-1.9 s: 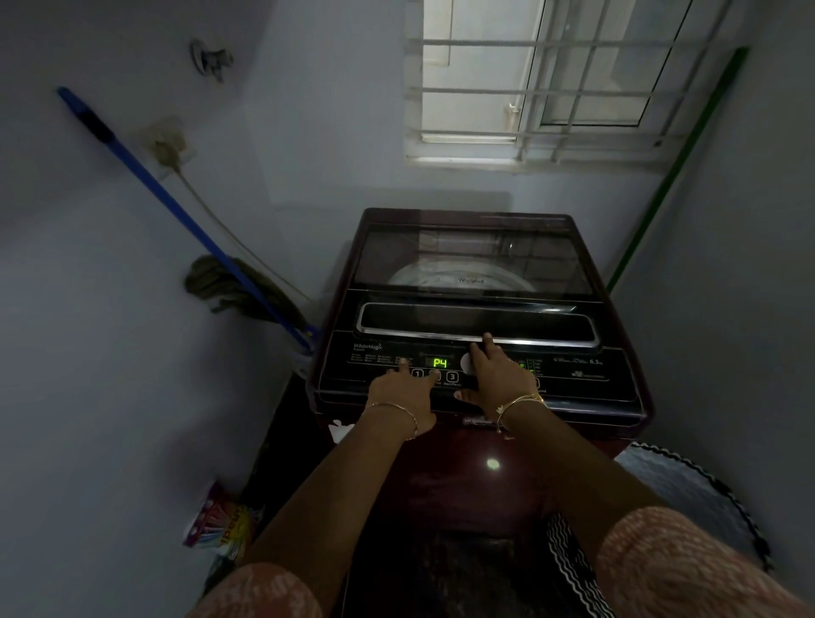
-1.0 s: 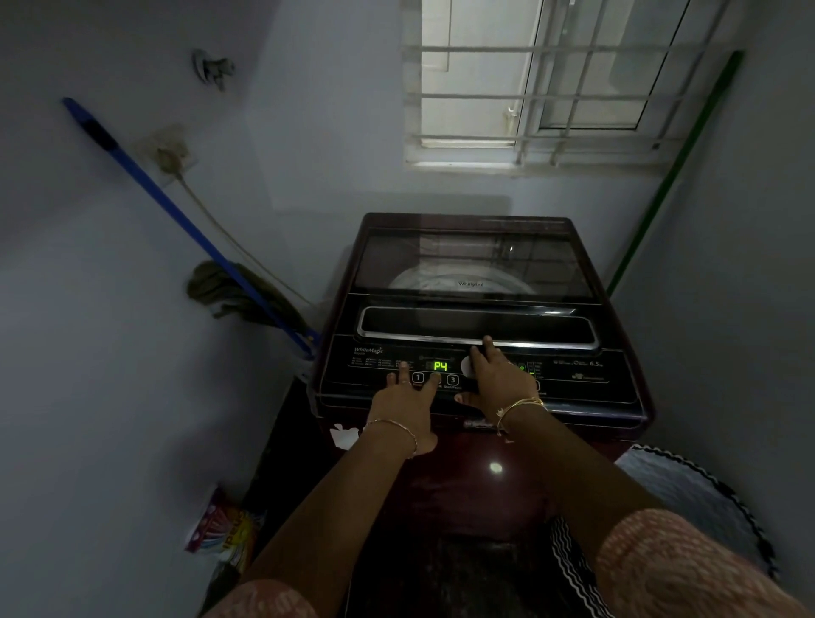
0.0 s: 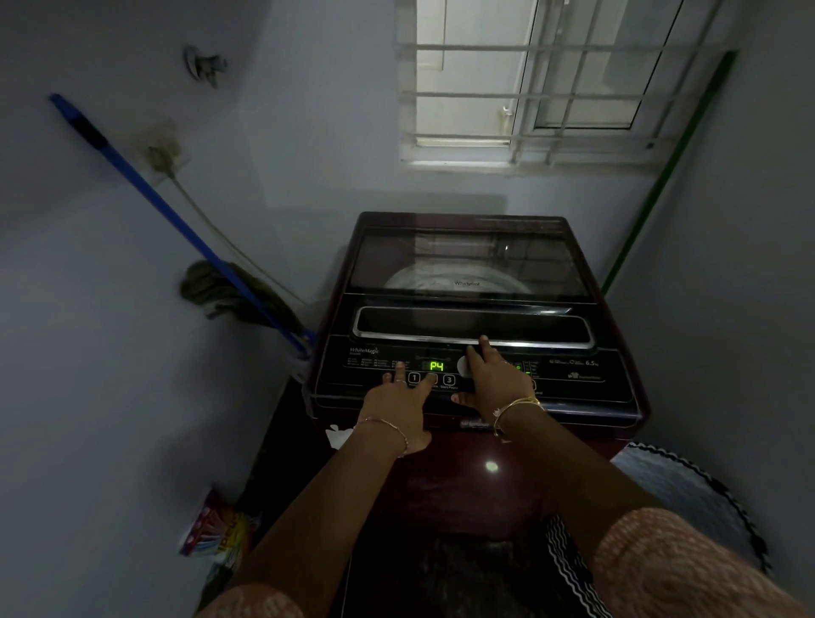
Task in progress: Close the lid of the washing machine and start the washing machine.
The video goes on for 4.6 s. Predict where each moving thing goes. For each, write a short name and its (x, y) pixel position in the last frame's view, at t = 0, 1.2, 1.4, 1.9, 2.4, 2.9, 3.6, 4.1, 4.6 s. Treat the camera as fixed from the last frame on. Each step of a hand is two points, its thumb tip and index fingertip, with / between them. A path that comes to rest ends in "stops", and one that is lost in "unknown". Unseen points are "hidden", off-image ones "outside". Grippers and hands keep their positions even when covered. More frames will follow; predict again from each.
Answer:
left hand: (429, 431)/(436, 366) (433, 435)/(436, 368) (433, 435)/(436, 368) (426, 420)/(436, 366) (429, 427)/(435, 367) (429, 428)/(435, 368) (430, 436)/(453, 372) stops

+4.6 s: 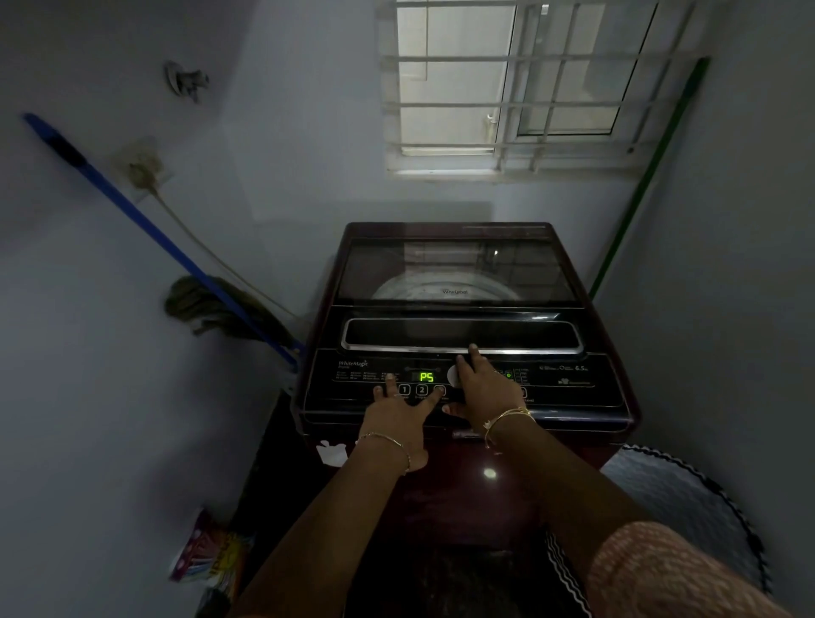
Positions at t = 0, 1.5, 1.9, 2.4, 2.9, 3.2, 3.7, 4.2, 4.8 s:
left hand: (421, 449)/(442, 382) (424, 447)/(443, 382) (424, 447)/(443, 383) (426, 449)/(443, 383) (428, 448)/(443, 382) (428, 452)/(442, 384) (424, 452)/(441, 382) (475, 443)/(474, 391) (474, 443)/(475, 390)
right hand: (447, 406)/(460, 349) (447, 407)/(460, 349) (447, 406)/(460, 350) (447, 406)/(460, 349) (446, 406)/(460, 349) (446, 407)/(461, 350) (492, 423)/(500, 385) (515, 439)/(490, 381) (513, 440)/(493, 381)

